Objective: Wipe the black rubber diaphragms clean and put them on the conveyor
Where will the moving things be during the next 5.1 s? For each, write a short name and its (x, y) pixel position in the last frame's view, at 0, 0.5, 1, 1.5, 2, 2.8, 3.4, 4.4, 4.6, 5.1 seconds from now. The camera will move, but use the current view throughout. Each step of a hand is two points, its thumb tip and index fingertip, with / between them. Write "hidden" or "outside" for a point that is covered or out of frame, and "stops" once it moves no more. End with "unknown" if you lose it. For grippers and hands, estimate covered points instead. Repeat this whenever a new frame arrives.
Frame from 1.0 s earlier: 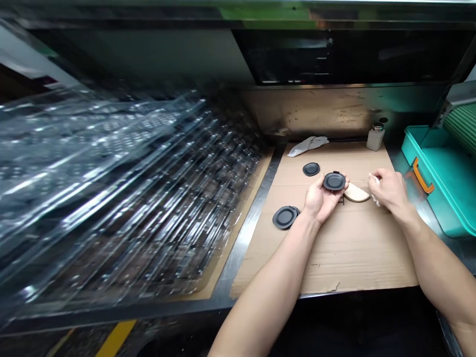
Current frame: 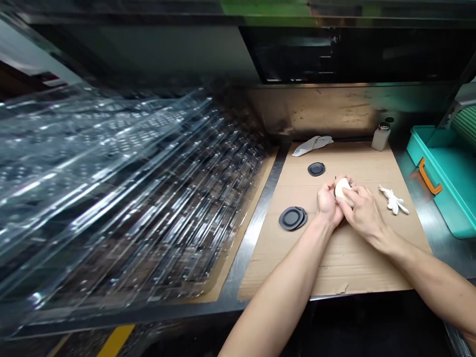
black rubber diaphragm: (339, 185) (339, 186) (342, 187) (347, 189) (333, 194) (301, 216) (302, 219) (296, 219) stops
black rubber diaphragm: hidden hidden hidden hidden hidden hidden outside (405, 148) (352, 173) (339, 179)
cream half-round sponge: (343, 188) (344, 191) (357, 182) (360, 179) (354, 193) (353, 195) (351, 198) (359, 202) stops
small tool wrapped in white cloth: (393, 200) (393, 200) (393, 200) (393, 200) (393, 200) (393, 200) (393, 200) (393, 200) (393, 200) (381, 174)
left hand: (334, 179)/(345, 173) (331, 176)/(336, 168) (335, 179)/(342, 171) (341, 179)/(347, 176) (334, 178)/(330, 183) (308, 223)/(301, 203) (306, 228)/(305, 206) (444, 141)/(431, 130) (368, 168)/(355, 158) (343, 172)/(346, 173)
right hand: (343, 195)/(343, 189) (346, 197)/(344, 193) (354, 193)/(351, 185) (359, 194)/(353, 188) (361, 189)/(355, 188) (356, 193)/(351, 194) (345, 206)/(347, 196) (353, 199)/(347, 196) (371, 185)/(368, 183) (375, 172)/(372, 173)

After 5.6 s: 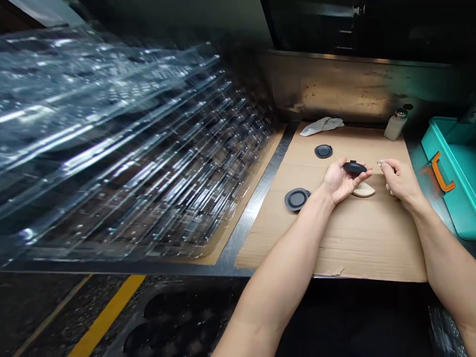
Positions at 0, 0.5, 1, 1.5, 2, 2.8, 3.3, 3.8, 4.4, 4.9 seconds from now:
black rubber diaphragm: (355, 169) (358, 174) (366, 184) (367, 186) (367, 186) (361, 180) (359, 176) (368, 186) (368, 187) (361, 181)
small tool wrapped in white cloth: (387, 168) (381, 172) (382, 179) (383, 179) (385, 178) (383, 177) (385, 174) (380, 180) (382, 181) (386, 180)
left hand: (346, 159)/(365, 161) (347, 161)/(370, 171) (367, 160)/(378, 182) (373, 160)/(375, 191) (374, 162)/(376, 187) (355, 165)/(373, 180) (351, 166)/(373, 176) (365, 162)/(377, 186) (373, 163)/(377, 191) (357, 163)/(375, 182)

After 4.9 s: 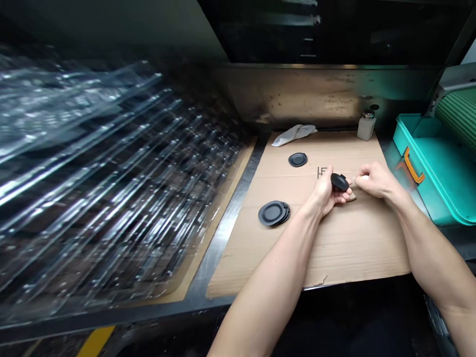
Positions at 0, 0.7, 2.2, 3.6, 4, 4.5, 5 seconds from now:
black rubber diaphragm: (339, 182) (324, 168) (328, 176) (325, 164) (330, 165) (326, 170) (292, 153)
cream half-round sponge: (350, 196) (346, 183) (349, 172) (355, 174) (355, 177) (352, 174) (348, 174)
small tool wrapped in white cloth: (362, 178) (392, 190) stops
left hand: (331, 166)/(351, 182) (314, 157)/(335, 160) (318, 164)/(332, 162) (327, 156)/(313, 141) (329, 154)/(326, 145) (312, 162)/(328, 160) (303, 152)/(297, 150)
right hand: (359, 180)/(360, 185) (339, 184)/(341, 175) (349, 179)/(352, 164) (357, 162)/(361, 155) (349, 181)/(352, 170) (349, 179)/(351, 172) (347, 182)/(349, 175)

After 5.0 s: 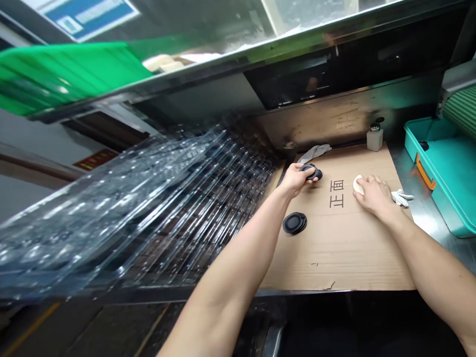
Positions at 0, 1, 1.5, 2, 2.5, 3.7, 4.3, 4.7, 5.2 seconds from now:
black rubber diaphragm: (309, 171) (318, 174) (309, 174) stops
black rubber diaphragm: hidden hidden hidden outside (471, 111) (335, 186) (338, 188) stops
small tool wrapped in white cloth: (402, 197) (402, 197) (402, 197) (402, 197) (402, 197) (369, 176) (353, 189) (367, 179) (372, 177)
left hand: (318, 169)/(313, 168) (327, 178)/(316, 171) (319, 183)/(310, 173) outside outside/(467, 110) (325, 180)/(343, 177) unknown

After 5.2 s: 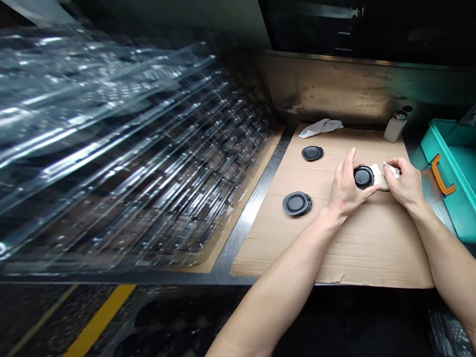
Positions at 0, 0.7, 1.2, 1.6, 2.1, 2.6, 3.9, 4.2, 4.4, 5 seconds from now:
black rubber diaphragm: (363, 177) (358, 178) (354, 176) (365, 186) (366, 189) (368, 193) (361, 189) (350, 179) (351, 178) (354, 178)
small tool wrapped in white cloth: (394, 172) (395, 172) (388, 168) (372, 179) (375, 182) (376, 185) (388, 184) (402, 195) (400, 192) (395, 180)
left hand: (384, 180)/(357, 148) (353, 156)/(367, 171) (344, 165)/(363, 168) (359, 169)/(373, 177) (363, 167)/(372, 184) (366, 170)/(374, 191) (358, 170)/(372, 186) (344, 170)/(361, 172) (345, 169)/(362, 172) (346, 165)/(365, 173)
right hand: (385, 168)/(385, 164) (385, 168)/(384, 167) (379, 164)/(379, 164) (366, 176)/(364, 176) (371, 180)/(367, 181) (371, 180)/(366, 185) (377, 183)/(371, 186) (390, 175)/(394, 185) (379, 174)/(383, 172) (390, 182)/(390, 183)

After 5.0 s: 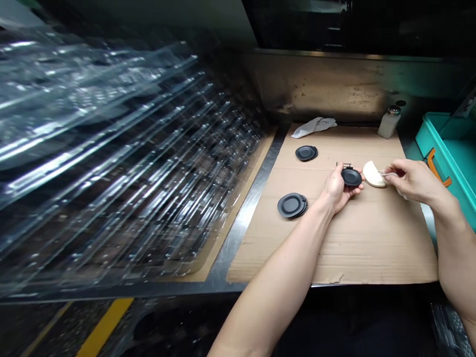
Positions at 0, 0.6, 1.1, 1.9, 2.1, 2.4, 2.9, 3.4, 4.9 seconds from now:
black rubber diaphragm: (351, 177) (360, 184) (353, 179) (355, 173) (352, 173) (352, 175) (350, 172) (349, 171) (295, 208)
cream half-round sponge: (373, 175) (373, 175) (373, 175) (365, 161) (362, 163) (362, 165) (384, 166) (348, 182) (386, 175)
small tool wrapped in white cloth: (392, 177) (379, 181) (391, 186) (362, 208) stops
left hand: (342, 163)/(361, 171) (353, 162)/(369, 179) (341, 157)/(363, 172) (348, 163)/(364, 163) (350, 166)/(362, 163) (349, 168)/(359, 166) (343, 164)/(355, 162) (342, 161)/(356, 161) (311, 221)/(301, 196)
right hand: (387, 179)/(387, 180) (377, 177)/(373, 181) (389, 178)/(388, 183) (356, 176)/(354, 169) (354, 176)/(352, 169) (357, 175)/(355, 169) (377, 171)/(375, 173) (358, 188)/(346, 182) (382, 179)/(383, 173)

